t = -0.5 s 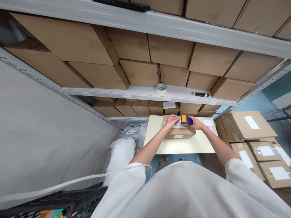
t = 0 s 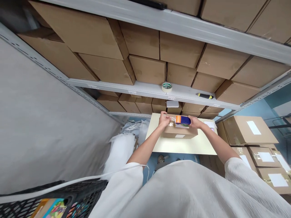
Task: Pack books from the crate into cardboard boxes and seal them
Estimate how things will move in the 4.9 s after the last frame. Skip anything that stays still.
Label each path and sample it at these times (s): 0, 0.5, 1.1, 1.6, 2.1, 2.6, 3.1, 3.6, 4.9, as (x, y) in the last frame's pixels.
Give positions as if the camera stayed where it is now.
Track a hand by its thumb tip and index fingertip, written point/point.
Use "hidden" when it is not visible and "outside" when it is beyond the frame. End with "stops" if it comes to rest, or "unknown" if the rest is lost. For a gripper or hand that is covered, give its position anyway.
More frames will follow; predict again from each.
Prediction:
orange and blue tape dispenser: (183, 121) (179, 120) (179, 120) (179, 121) (205, 124) (211, 125) (207, 126) (201, 126) (200, 109)
left hand: (171, 119)/(167, 114) (160, 121)/(156, 118) (165, 124)/(164, 122) (171, 128)/(171, 118) stops
right hand: (187, 125)/(186, 121) (185, 124)/(185, 121) (184, 124)/(185, 120) (185, 125)/(184, 121) (210, 126)/(209, 124) (212, 129)/(212, 125) (211, 130)/(210, 126) (203, 129)/(201, 124) (205, 112)/(203, 111)

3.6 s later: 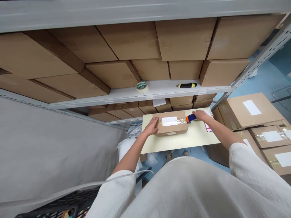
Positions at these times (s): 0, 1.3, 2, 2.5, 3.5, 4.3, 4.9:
orange and blue tape dispenser: (191, 118) (182, 103) (162, 87) stops
left hand: (158, 128)/(159, 117) (159, 128)/(159, 117) (158, 129)/(160, 119) (175, 129)/(180, 121) (203, 120)/(204, 117) (206, 111)/(204, 109) (203, 113)/(203, 109)
right hand: (195, 121)/(193, 116) (187, 105)/(186, 103) (167, 89)/(166, 84) (206, 113)/(204, 112) (210, 113)/(208, 112) (207, 111)/(206, 108) (208, 111)/(207, 110)

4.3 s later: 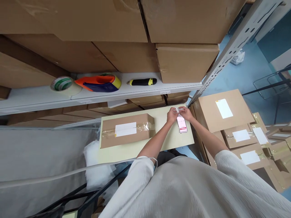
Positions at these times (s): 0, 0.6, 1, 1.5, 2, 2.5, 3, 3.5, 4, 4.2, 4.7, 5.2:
small cardboard box: (127, 130) (127, 130) (127, 130) (127, 130) (127, 130) (127, 130) (127, 130) (127, 130) (127, 130) (127, 130) (128, 135) (144, 135)
white adhesive label: (178, 111) (178, 111) (176, 110) (158, 106) (151, 113) (126, 126) (125, 130) (126, 131) (122, 134) (122, 134) (124, 135) (139, 135)
left hand: (179, 113)/(177, 109) (176, 115)/(176, 110) (168, 114)/(169, 110) (157, 110)/(159, 107) (143, 115)/(142, 110) (114, 129)/(111, 123) (114, 131)/(110, 128) (115, 133)/(115, 130) (120, 141)/(125, 131) (122, 142)/(122, 128) (113, 145)/(104, 133) (126, 145)/(118, 131)
right hand: (179, 113)/(179, 109) (181, 113)/(180, 112) (185, 115)/(181, 112) (184, 117)/(183, 114) (159, 116)/(159, 114) (131, 126)/(137, 125) (134, 128)/(136, 122) (136, 128)/(137, 121) (124, 144)/(127, 130) (127, 141)/(132, 127) (143, 135)/(153, 125) (161, 137)/(172, 127)

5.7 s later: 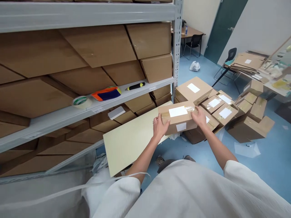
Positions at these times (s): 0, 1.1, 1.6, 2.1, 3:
small cardboard box: (178, 117) (216, 108) (219, 107) (224, 106) (222, 104)
white adhesive label: (178, 111) (220, 108) (225, 108) (229, 110) (217, 110)
left hand: (168, 121)/(160, 113) (207, 125)/(206, 115) (210, 117)/(203, 108) (211, 112)/(210, 101) (208, 107)/(214, 102)
right hand: (192, 111)/(194, 106) (230, 106)/(234, 99) unknown

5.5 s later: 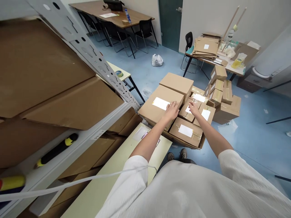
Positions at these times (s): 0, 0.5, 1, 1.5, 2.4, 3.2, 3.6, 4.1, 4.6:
left hand: (178, 110)/(179, 103) (159, 129)/(159, 121) (142, 178)/(139, 167) outside unknown
right hand: (188, 103)/(187, 102) (176, 124)/(175, 122) (163, 156)/(161, 154) outside unknown

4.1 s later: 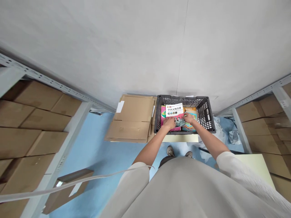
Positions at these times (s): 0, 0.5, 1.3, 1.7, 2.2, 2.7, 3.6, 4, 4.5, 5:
white and pink book: (175, 115) (206, 113) (250, 176) (248, 179) (245, 178) (254, 187) (244, 169) (243, 170) (263, 185) (254, 176)
left hand: (175, 123)/(175, 119) (198, 121)/(201, 114) (243, 172)/(248, 168) (242, 174)/(245, 173) (237, 176)/(239, 171) (250, 187)/(248, 181) (245, 162)/(241, 158) (237, 166)/(237, 162) (263, 182)/(259, 183) (248, 171)/(250, 170)
right hand: (182, 117)/(182, 117) (213, 118)/(213, 117) (251, 185)/(248, 184) (247, 191)/(246, 189) (246, 189)/(246, 188) (256, 194)/(258, 198) (246, 180)/(244, 177) (245, 181)/(243, 181) (268, 186)/(263, 186) (247, 180)/(245, 177)

